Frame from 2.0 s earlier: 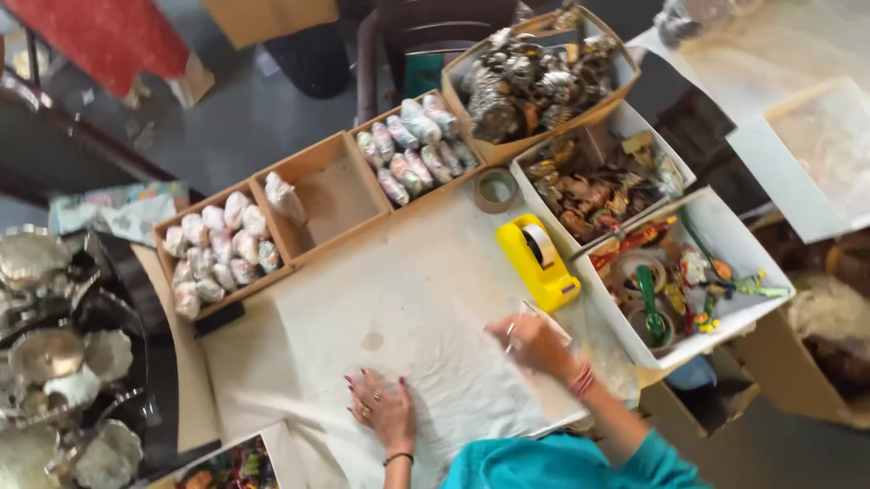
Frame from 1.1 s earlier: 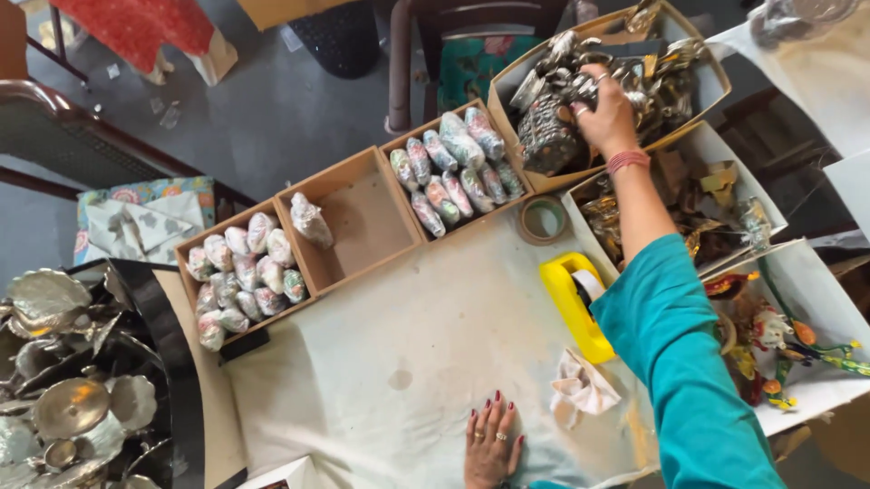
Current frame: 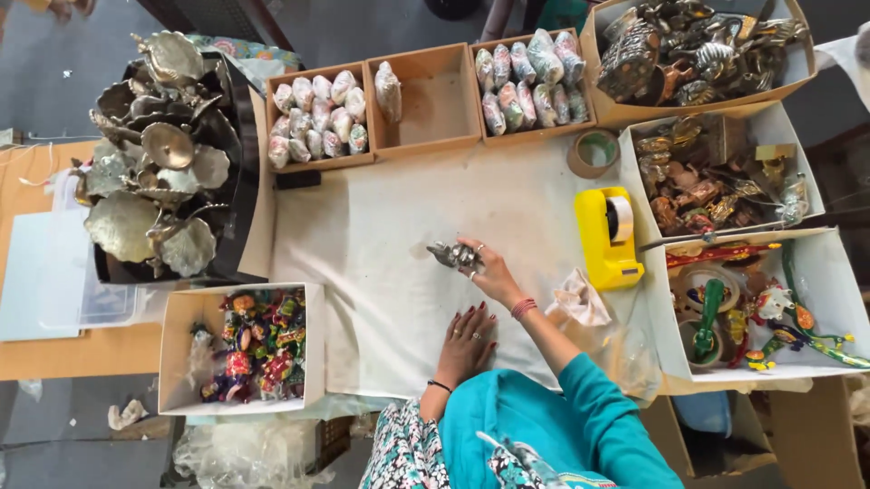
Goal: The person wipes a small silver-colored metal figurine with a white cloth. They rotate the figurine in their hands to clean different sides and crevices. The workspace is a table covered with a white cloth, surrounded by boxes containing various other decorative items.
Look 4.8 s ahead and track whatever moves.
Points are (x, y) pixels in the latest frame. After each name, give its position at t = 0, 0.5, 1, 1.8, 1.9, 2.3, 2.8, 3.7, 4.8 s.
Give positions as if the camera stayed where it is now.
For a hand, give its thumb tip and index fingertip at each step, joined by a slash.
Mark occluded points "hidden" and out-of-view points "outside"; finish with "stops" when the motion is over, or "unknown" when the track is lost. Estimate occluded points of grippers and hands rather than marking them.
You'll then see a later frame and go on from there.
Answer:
small silver metal figurine: (454, 255) (454, 259) (458, 259) hidden hidden hidden (469, 284) hidden (472, 277)
small white wiping cloth: (578, 300) (568, 297) (565, 313) (463, 280) (463, 278) (462, 283) (490, 281) (482, 286) (493, 293)
left hand: (494, 343)/(493, 317) (490, 339)/(484, 317) (468, 279)/(453, 239) (465, 288)/(460, 277) (464, 286)/(461, 276) (466, 286)/(462, 275) (484, 304)/(457, 267) (446, 288)/(462, 274) (461, 307)/(472, 301)
right hand: (460, 271)/(457, 242) (558, 314)/(566, 285) (581, 327)/(573, 307) (472, 292)/(462, 268) (479, 293)/(467, 269) (480, 301)/(469, 281) (501, 287)/(490, 274) (520, 279)/(533, 260) (507, 285)/(509, 277)

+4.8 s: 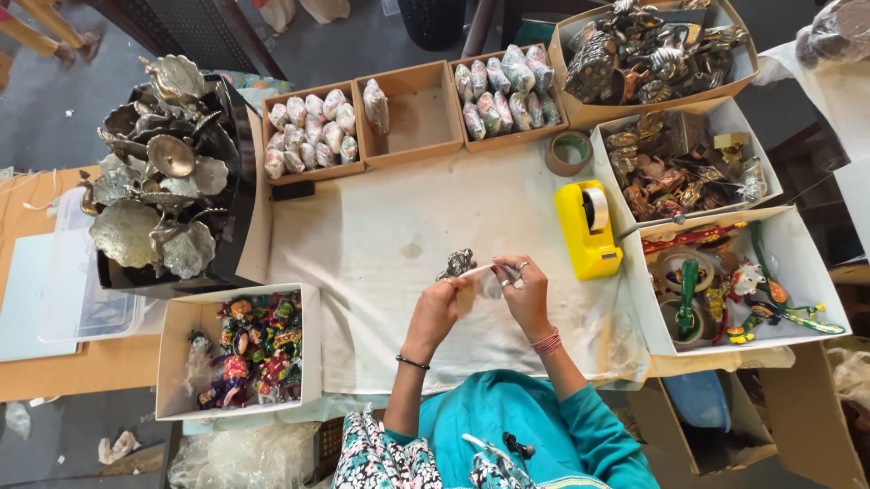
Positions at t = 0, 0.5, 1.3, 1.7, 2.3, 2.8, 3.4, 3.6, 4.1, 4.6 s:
small silver metal figurine: (459, 264) (459, 264) (459, 268) (449, 275) hidden hidden (447, 284) (449, 286) (470, 287) (454, 280)
small white wiping cloth: (483, 278) (446, 275) (469, 240) (462, 254) (462, 262) (462, 264) (462, 257) (460, 258) (478, 260) (471, 263)
left hand: (453, 293)/(464, 286) (441, 275)/(432, 264) (467, 286)/(438, 257) (454, 272)/(452, 265) (455, 275)/(454, 259) (455, 276)/(455, 261) (457, 285)/(451, 271) (459, 288)/(453, 285) (479, 295)/(473, 289) (459, 281)/(453, 276)
right hand: (495, 268)/(497, 260) (458, 308)/(456, 302) (481, 259)/(477, 241) (460, 276)/(453, 250) (455, 307)/(458, 267) (458, 308)/(461, 269) (457, 285)/(460, 256) (464, 285)/(457, 261) (489, 262)/(479, 257) (480, 268)/(475, 251)

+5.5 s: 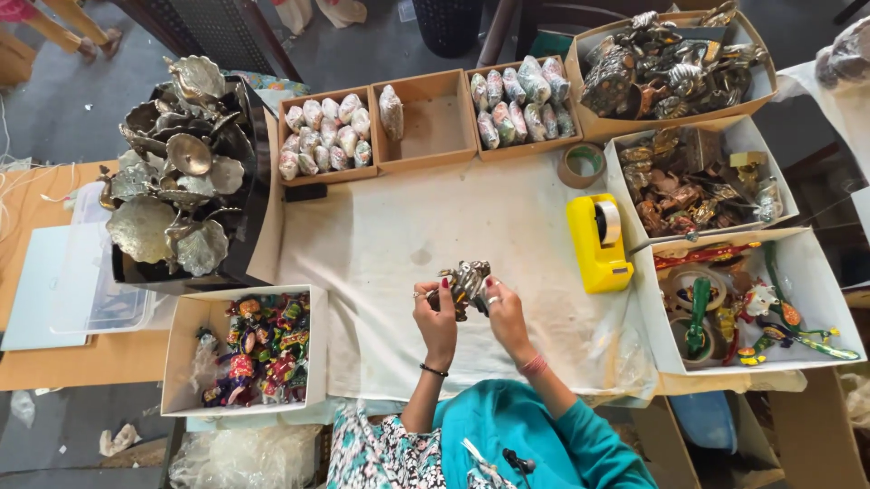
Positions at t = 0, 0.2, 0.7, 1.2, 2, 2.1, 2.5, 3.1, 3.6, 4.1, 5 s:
small silver metal figurine: (466, 285) (461, 283) (469, 286) (445, 278) (435, 276) (431, 276) (457, 285) (460, 303) (463, 303) (441, 300) (461, 305)
small white wiping cloth: (488, 289) (482, 286) (488, 292) (470, 311) (480, 299) (488, 283) (482, 273) (471, 273) (468, 292) (462, 277) (477, 285)
left hand: (445, 283)/(442, 290) (438, 282)/(435, 290) (455, 285)/(449, 293) (428, 275)/(423, 285) (407, 277)/(409, 282) (404, 276)/(404, 282) (439, 281)/(435, 288) (435, 285)/(439, 288) (443, 292)/(442, 287) (415, 284)/(418, 283) (422, 278)/(429, 276)
right hand: (489, 282)/(474, 289) (489, 285)/(481, 281) (486, 286)/(472, 284) (477, 293)/(469, 306) (473, 304)/(483, 303) (491, 293)/(495, 301) (479, 294)/(489, 260) (479, 296)/(468, 280) (468, 303)/(465, 295) (463, 311)/(451, 297) (489, 293)/(478, 280)

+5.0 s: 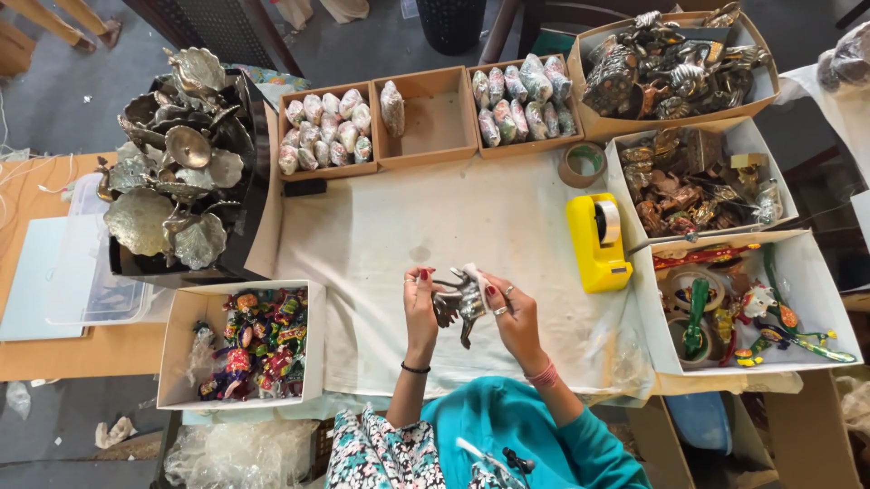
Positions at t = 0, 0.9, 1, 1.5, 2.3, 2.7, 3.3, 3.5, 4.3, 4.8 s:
small silver metal figurine: (461, 300) (459, 296) (460, 297) (462, 293) (463, 288) (459, 300) (467, 288) (467, 284) (447, 285) (451, 285)
small white wiping cloth: (477, 280) (489, 276) (487, 267) (487, 294) (487, 307) (487, 310) (544, 284) (517, 289) (470, 285) (472, 287)
left hand: (422, 273)/(430, 270) (418, 274)/(426, 272) (422, 278)/(434, 277) (427, 285)/(430, 282) (428, 279)/(437, 278) (448, 284)/(454, 303) (439, 279)/(467, 280) (432, 278)/(462, 274) (421, 286)/(443, 270) (411, 288)/(450, 264)
right hand: (489, 289)/(478, 276) (496, 287)/(494, 272) (500, 283)/(491, 274) (489, 290)/(474, 296) (484, 305)/(475, 312) (488, 302)/(483, 321) (555, 285)/(545, 290) (534, 289)/(530, 281) (465, 300)/(465, 282) (464, 303)/(478, 282)

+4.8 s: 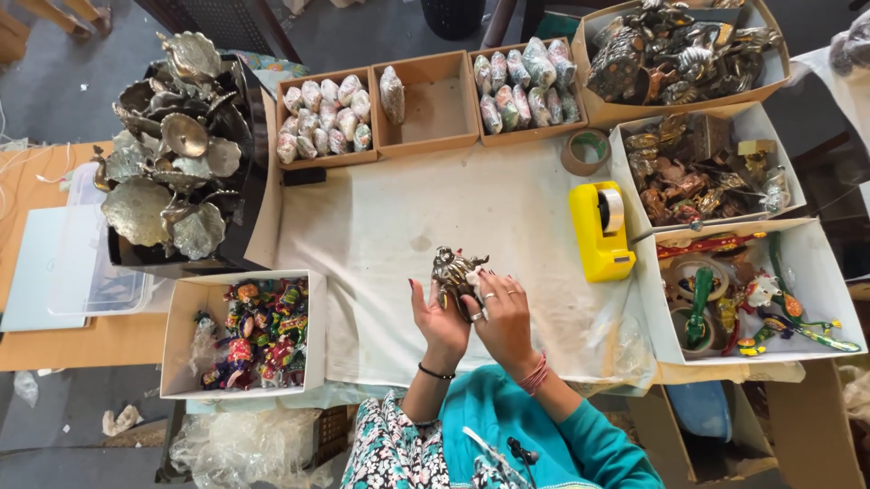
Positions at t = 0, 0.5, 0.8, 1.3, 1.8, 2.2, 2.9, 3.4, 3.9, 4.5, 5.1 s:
small silver metal figurine: (454, 277) (470, 298) (456, 292) (467, 287) (464, 284) (438, 273) (440, 270) (444, 269) (471, 287) (472, 290) (455, 282)
small white wiping cloth: (476, 280) (487, 289) (497, 277) (489, 284) (488, 270) (472, 269) (477, 266) (482, 267) (486, 275) (488, 278) (491, 284)
left hand: (414, 280)/(453, 256) (442, 266)/(475, 274) (416, 265)/(455, 272) (469, 280)/(466, 278) (470, 279)/(469, 279) (440, 273)/(443, 273) (439, 268)/(443, 267) (444, 270)/(448, 268) (482, 285)/(467, 278) (474, 284)/(470, 277) (453, 277)/(451, 264)
right hand: (468, 296)/(482, 275) (490, 291)/(470, 293) (520, 279)/(511, 281) (498, 289)/(497, 280) (491, 286)/(495, 278) (477, 294)/(473, 282) (479, 293)/(472, 273) (472, 296)/(465, 275) (497, 281)/(491, 266) (500, 286)/(497, 270) (493, 286)/(490, 282)

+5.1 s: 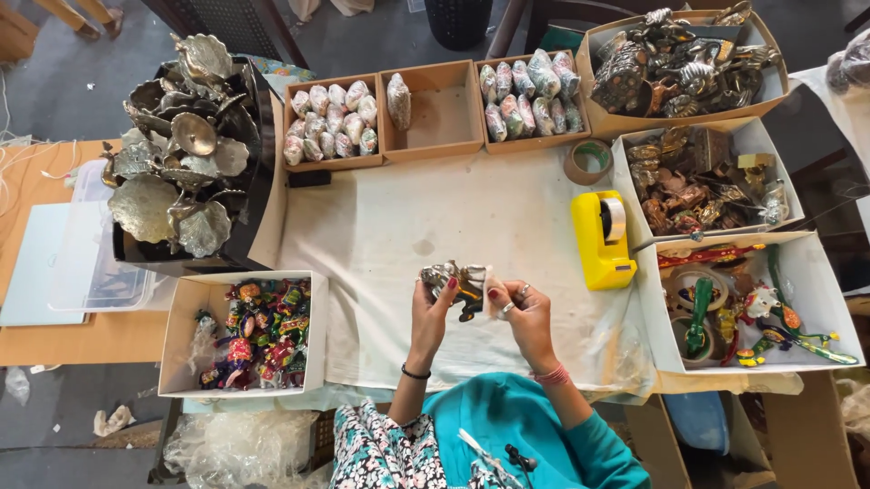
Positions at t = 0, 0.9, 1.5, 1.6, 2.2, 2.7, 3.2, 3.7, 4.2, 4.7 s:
small silver metal figurine: (455, 287) (470, 275) (479, 281) (471, 277) (482, 284) (467, 282) (444, 272) (455, 279) (448, 282) (444, 284)
small white wiping cloth: (491, 289) (499, 275) (511, 288) (503, 288) (509, 266) (490, 273) (461, 291) (475, 296) (464, 304) (466, 305)
left hand: (454, 282)/(451, 270) (471, 286)/(461, 270) (439, 279)/(462, 268) (430, 274)/(457, 264) (481, 292)/(477, 277) (461, 283)/(461, 276) (425, 277)/(427, 272) (441, 284)/(435, 270) (421, 283)/(416, 267) (423, 283)/(426, 270)
right hand: (493, 292)/(490, 288) (498, 283)/(497, 274) (521, 286)/(505, 276) (514, 288)/(501, 274) (516, 281)/(505, 270) (497, 292)/(503, 261) (470, 309)/(467, 293) (471, 312)/(468, 294) (458, 322)/(459, 295) (460, 324)/(458, 303)

